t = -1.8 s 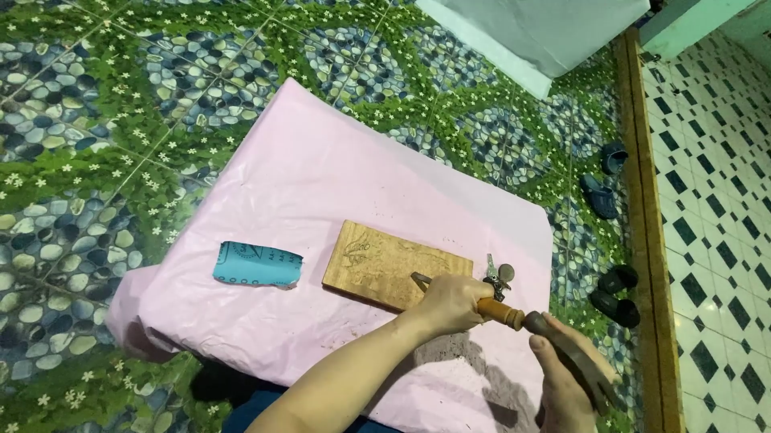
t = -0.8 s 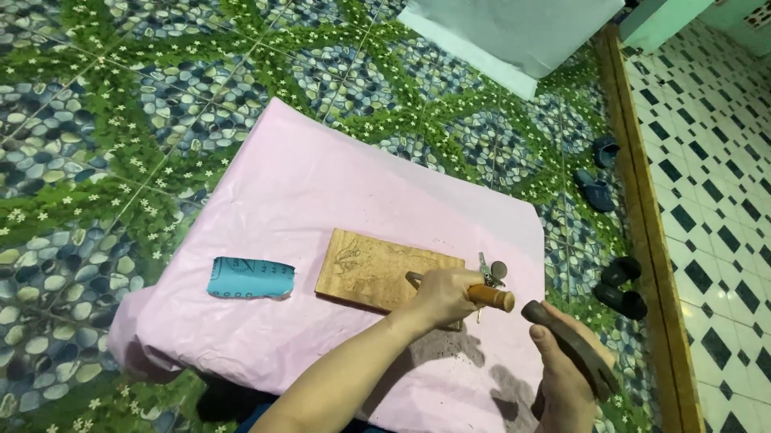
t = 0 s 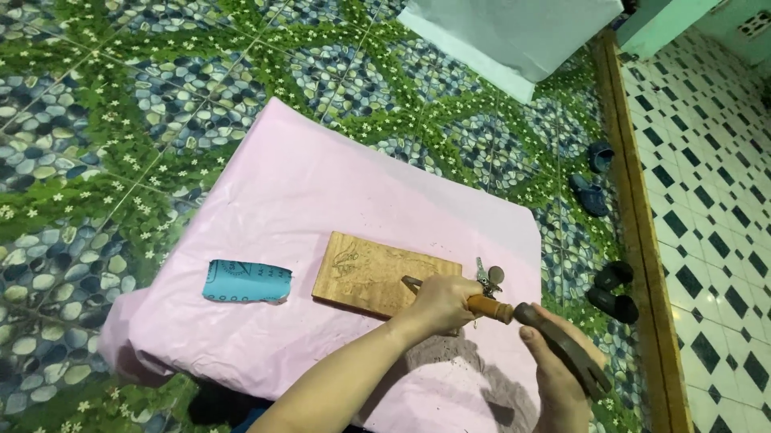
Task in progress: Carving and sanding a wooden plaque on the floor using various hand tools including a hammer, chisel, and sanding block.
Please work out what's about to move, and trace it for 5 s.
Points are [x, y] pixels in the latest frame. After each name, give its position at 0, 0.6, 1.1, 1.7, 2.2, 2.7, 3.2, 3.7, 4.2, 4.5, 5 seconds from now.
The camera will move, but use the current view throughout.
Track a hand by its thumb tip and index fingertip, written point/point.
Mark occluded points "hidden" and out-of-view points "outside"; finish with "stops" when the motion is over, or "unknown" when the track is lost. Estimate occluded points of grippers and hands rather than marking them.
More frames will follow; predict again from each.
wooden-handled chisel: [475, 303] [477, 294] [477, 300] [485, 304] [484, 303] [485, 300] [480, 293] [481, 297] [477, 300] [469, 320] [465, 321]
claw hammer: [564, 344] [563, 338] [570, 344] [571, 347] [569, 349] [568, 337] [567, 338] [572, 340] [565, 346] [563, 376] [531, 384]
left hand: [480, 304]/[469, 310] [484, 295]/[474, 298] [486, 298]/[472, 303] [490, 297]/[477, 304] [491, 297]/[477, 306] [504, 306]/[480, 300] [499, 301]/[479, 294] [497, 306]/[479, 298] [490, 315]/[470, 312] [471, 334]/[457, 329] [458, 331]/[456, 327]
right hand: [523, 329]/[541, 307] [528, 325]/[539, 305] [531, 326]/[545, 307] [534, 332]/[548, 314] [534, 331]/[546, 315] [530, 319]/[547, 301] [529, 321]/[545, 301] [538, 322]/[552, 303] [527, 332]/[544, 311] [522, 361]/[539, 336] [498, 375]/[514, 350]

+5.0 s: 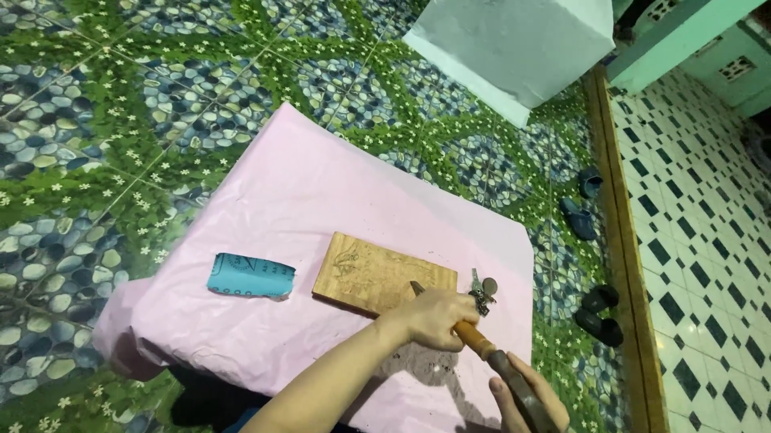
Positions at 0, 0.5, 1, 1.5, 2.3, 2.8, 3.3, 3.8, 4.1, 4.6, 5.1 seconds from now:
wooden-handled chisel: [463, 330] [460, 340] [454, 334] [453, 329] [458, 337] [451, 331] [446, 332] [448, 344] [450, 342] [447, 332] [445, 338]
claw hammer: [524, 395] [511, 405] [517, 402] [513, 390] [512, 395] [514, 400] [504, 398] [507, 412] [503, 408] [498, 401] [514, 407]
left hand: [456, 340]/[454, 335] [472, 349]/[458, 337] [472, 342]/[444, 332] [470, 337]/[444, 330] [471, 341]/[447, 340] [479, 343]/[443, 334] [469, 336]/[437, 332] [475, 354]/[438, 345] [463, 348]/[440, 343] [462, 339]/[437, 337] [477, 357]/[434, 339]
right hand: [493, 384]/[510, 360] [486, 400]/[500, 376] [486, 394]/[508, 367] [481, 382]/[499, 357] [489, 394]/[511, 367] [492, 398]/[514, 371] [473, 388]/[493, 360] [480, 409]/[504, 379] [476, 400]/[497, 373] [472, 397]/[494, 368] [486, 401]/[509, 373]

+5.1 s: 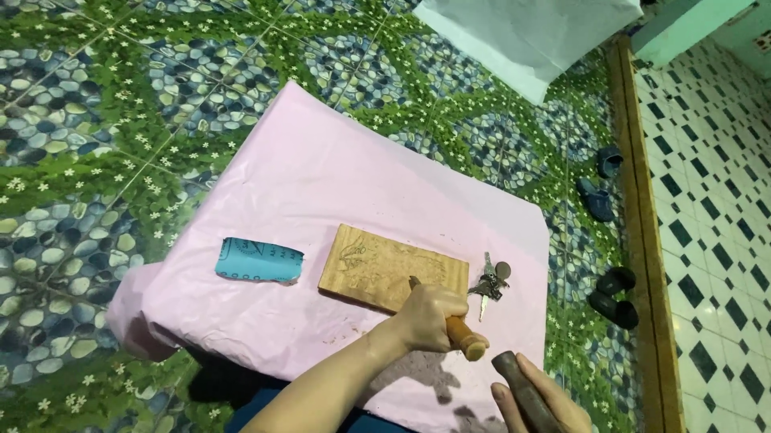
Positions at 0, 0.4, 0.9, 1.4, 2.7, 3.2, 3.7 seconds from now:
wooden-handled chisel: [454, 326] [451, 320] [455, 323] [454, 321] [453, 316] [446, 316] [447, 310]
claw hammer: [525, 395] [518, 393] [509, 389] [522, 395] [525, 388] [518, 384] [510, 377]
left hand: [487, 345]/[443, 326] [483, 336]/[442, 325] [477, 331]/[446, 327] [474, 324]/[444, 326] [484, 321]/[446, 319] stops
right hand: [496, 389]/[520, 360] [484, 382]/[507, 355] [479, 381]/[502, 354] [490, 385]/[516, 359] [489, 375]/[510, 347] [485, 372]/[508, 345] [480, 365]/[503, 338]

